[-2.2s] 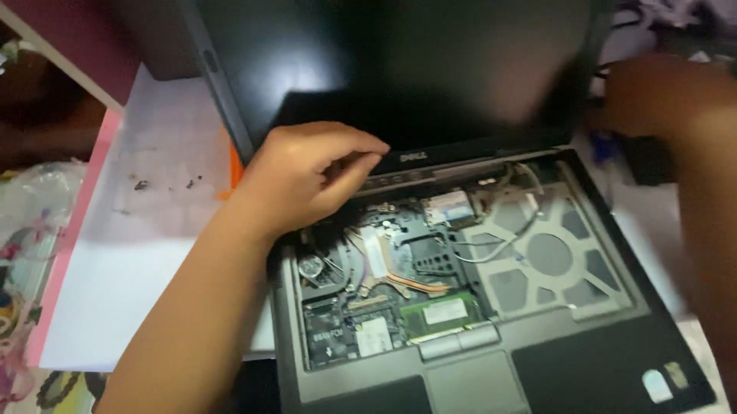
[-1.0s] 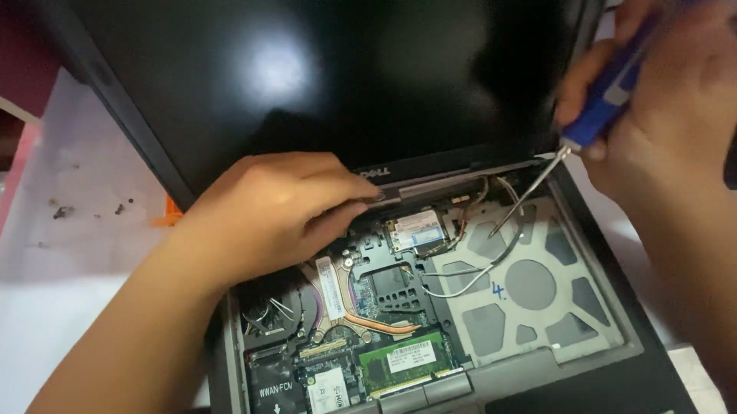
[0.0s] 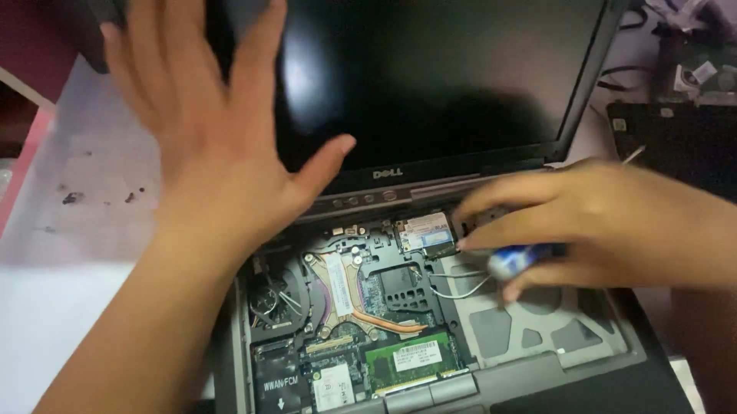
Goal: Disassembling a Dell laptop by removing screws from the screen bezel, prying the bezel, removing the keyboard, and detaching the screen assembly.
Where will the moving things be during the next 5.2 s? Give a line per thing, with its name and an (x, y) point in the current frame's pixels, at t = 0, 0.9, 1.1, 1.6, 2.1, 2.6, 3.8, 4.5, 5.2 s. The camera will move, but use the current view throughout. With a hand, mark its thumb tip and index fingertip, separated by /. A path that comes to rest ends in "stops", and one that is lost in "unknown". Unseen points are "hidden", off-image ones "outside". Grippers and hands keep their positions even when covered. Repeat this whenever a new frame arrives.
blue-handled screwdriver: (539, 248) (503, 226) (505, 231) (548, 245) (540, 239) (592, 246) (559, 229) (560, 227) (553, 224)
Dell laptop screen assembly: (374, 75) (369, 83) (371, 83) (389, 82) stops
left hand: (343, 136)/(280, 13) (271, 76)/outside (294, 89)/outside (353, 164)/(348, 130) (224, 223)/(191, 243) (272, 275)/(211, 273) (278, 313)/(243, 361) (226, 291)/(231, 332) (243, 252)/(230, 268)
right hand: (519, 281)/(472, 243) (489, 251)/(468, 247) (493, 253)/(473, 254) (531, 283)/(541, 288) (503, 282)/(496, 284) (576, 319)/(564, 309) (539, 273)/(498, 267) (536, 272)/(485, 255) (524, 272)/(477, 248)

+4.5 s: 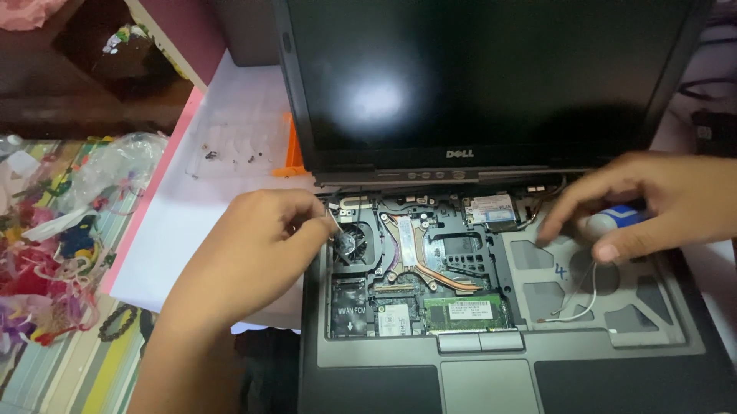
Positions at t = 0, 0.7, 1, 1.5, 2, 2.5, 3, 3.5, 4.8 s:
blue-handled screwdriver: (620, 217) (613, 215) (607, 202) (593, 221) (561, 234) (570, 230) outside (723, 57) outside
Dell laptop screen assembly: (484, 67) (484, 67) (484, 67) (484, 67) (484, 67) (484, 67) (472, 63) (466, 36) outside
left hand: (319, 218)/(316, 253) (331, 198)/(318, 211) (319, 263)/(291, 219) (472, 233)/(494, 197) (468, 261)/(475, 215) (470, 263)/(473, 217) (357, 44)/outside (298, 5)/(266, 37) (416, 116)/(451, 106)
right hand: (589, 254)/(539, 240) (577, 256)/(531, 233) (559, 246)/(528, 212) (545, 241)/(521, 214) (553, 233)/(522, 222) (543, 237)/(532, 238) (664, 59)/(726, 30) (654, 60)/(674, 55) outside

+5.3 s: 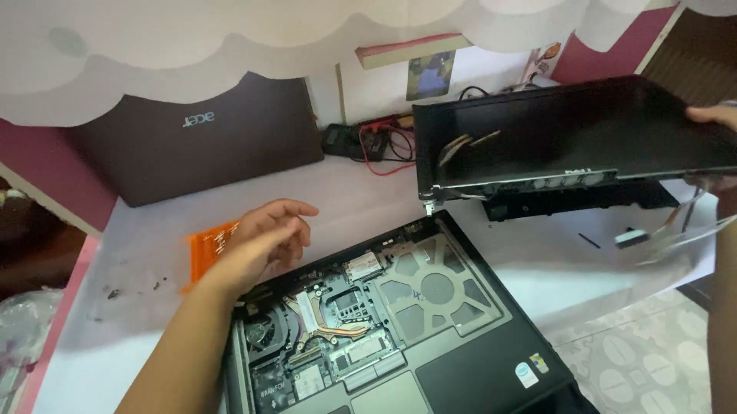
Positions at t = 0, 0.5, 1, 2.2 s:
blue-handled screwdriver: (736, 129) (691, 122) (650, 115) (403, 176)
Dell laptop screen assembly: (564, 132) (560, 141) (533, 157) (500, 146)
left hand: (301, 222)/(315, 219) (304, 222)/(318, 219) (303, 225)/(317, 223) (329, 281)/(330, 257)
right hand: (684, 114)/(667, 139) (660, 107)/(670, 119) (627, 119)/(635, 132) (393, 126)/(388, 160)

